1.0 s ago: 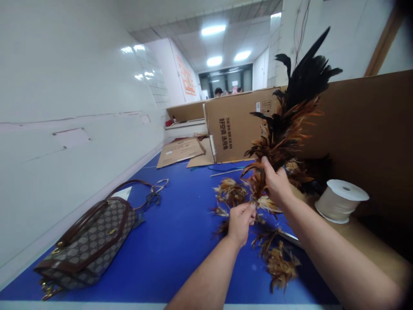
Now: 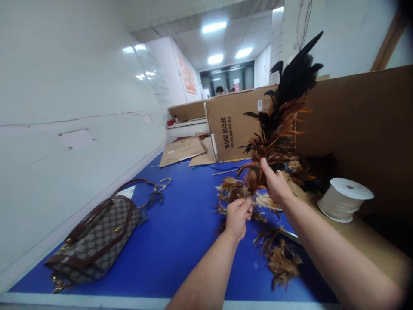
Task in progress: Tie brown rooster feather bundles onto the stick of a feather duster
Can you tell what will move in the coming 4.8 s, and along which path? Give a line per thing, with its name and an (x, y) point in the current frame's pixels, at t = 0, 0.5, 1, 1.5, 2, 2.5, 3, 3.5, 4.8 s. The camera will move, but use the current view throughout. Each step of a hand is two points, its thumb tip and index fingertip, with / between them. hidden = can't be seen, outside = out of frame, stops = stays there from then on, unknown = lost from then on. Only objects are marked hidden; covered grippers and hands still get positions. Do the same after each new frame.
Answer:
brown and black feather duster: (279, 129) (222, 137) (220, 132) (227, 131) (236, 132) (241, 129) (241, 138) (262, 135) hidden
brown feather bundle: hidden (251, 211) (251, 211) (251, 212) (249, 183) (246, 180) (245, 178) hidden hidden
left hand: (251, 198)/(250, 210) (229, 188)/(231, 188) (229, 188)/(231, 189) (231, 189)/(232, 191) (237, 191)/(238, 199) (240, 192)/(241, 199) (240, 192)/(240, 201) (247, 196)/(247, 204) unknown

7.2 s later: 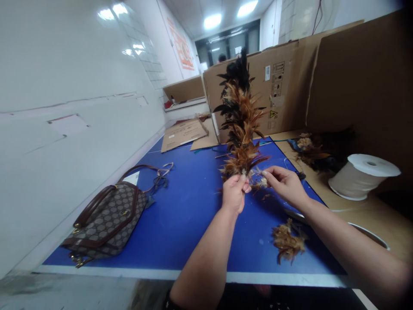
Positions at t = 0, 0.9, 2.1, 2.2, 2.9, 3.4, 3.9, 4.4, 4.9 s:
brown and black feather duster: (241, 119) (273, 112) (384, 213) (371, 219) (301, 202) (271, 175) (272, 144) (257, 129) (247, 137)
white binding ribbon: (257, 173) (264, 182) (267, 189) (268, 189) (260, 165) (244, 155) (272, 171) (252, 197) (259, 182)
left hand: (247, 174)/(246, 181) (264, 185)/(263, 188) (282, 212)/(275, 219) (274, 218)/(263, 224) (212, 185)/(212, 193) (231, 187)/(232, 184) (234, 182)/(237, 189) (234, 182)/(231, 193) (224, 195)/(223, 201)

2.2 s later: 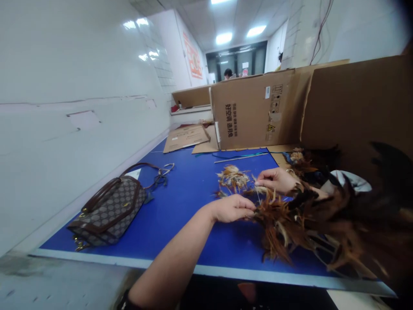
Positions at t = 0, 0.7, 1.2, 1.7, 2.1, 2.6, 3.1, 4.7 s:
brown and black feather duster: (332, 220) (282, 205) (261, 181) (264, 154) (252, 140) (243, 146) (254, 166) (226, 123)
white binding ribbon: (257, 194) (252, 172) (239, 161) (259, 175) (243, 199) (250, 186) (270, 180) (228, 194)
left hand: (259, 216)/(250, 222) (209, 185)/(209, 191) (226, 189)/(227, 187) (229, 185)/(231, 191) (229, 185)/(225, 194) (219, 194)/(217, 200) (215, 204)/(211, 213) (226, 179)/(226, 190)
right hand: (254, 183)/(259, 186) (261, 168)/(265, 170) (244, 150)/(247, 155) (229, 208)/(234, 216) (260, 212)/(267, 220) (281, 182)/(289, 186) (299, 153)/(312, 159) (234, 210)/(235, 214)

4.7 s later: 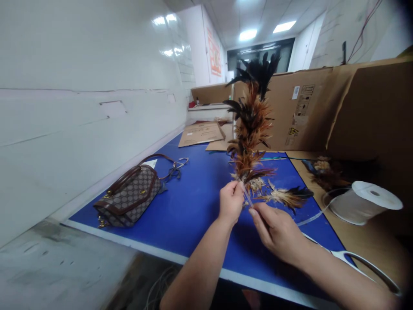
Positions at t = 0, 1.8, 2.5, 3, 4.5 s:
brown and black feather duster: (252, 122) hidden (245, 139) (244, 142) (277, 128)
white binding ribbon: (248, 197) (259, 200) (264, 204) (263, 211) hidden
right hand: (254, 215)/(254, 220) (271, 204)/(273, 214) (259, 201)/(265, 212) (264, 205)/(260, 209) (266, 211)/(266, 218)

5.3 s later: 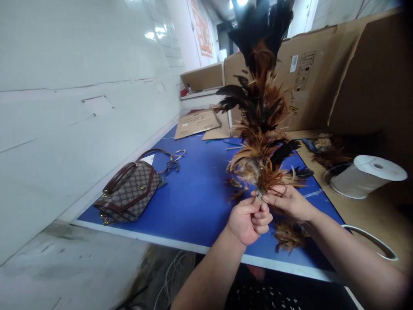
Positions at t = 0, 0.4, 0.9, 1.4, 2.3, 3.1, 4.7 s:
brown and black feather duster: (263, 108) (294, 109) (266, 123) (286, 115) (281, 109) (245, 112) (270, 118)
white binding ribbon: (311, 194) (313, 195) (311, 195) (310, 194) (313, 197) (261, 184) (313, 196)
left hand: (261, 202)/(262, 210) (256, 194)/(255, 191) (259, 198)/(258, 209) (257, 194)/(256, 201) (260, 193)/(257, 201) (244, 186)/(245, 190) (261, 196)/(261, 205)
right hand: (262, 198)/(265, 206) (260, 190)/(261, 193) (259, 197)/(266, 207) (258, 191)/(260, 198) (258, 194)/(258, 199) (279, 186)/(273, 183) (266, 200)/(265, 202)

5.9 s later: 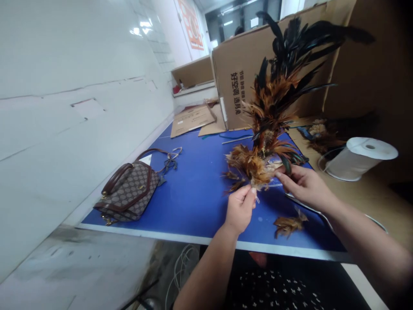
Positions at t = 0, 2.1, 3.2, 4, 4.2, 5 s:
brown and black feather duster: hidden (229, 116) (243, 117) (252, 127) (256, 124) (253, 132)
white binding ribbon: (272, 185) (303, 183) stops
brown feather bundle: (289, 225) hidden (265, 169) (256, 176) stops

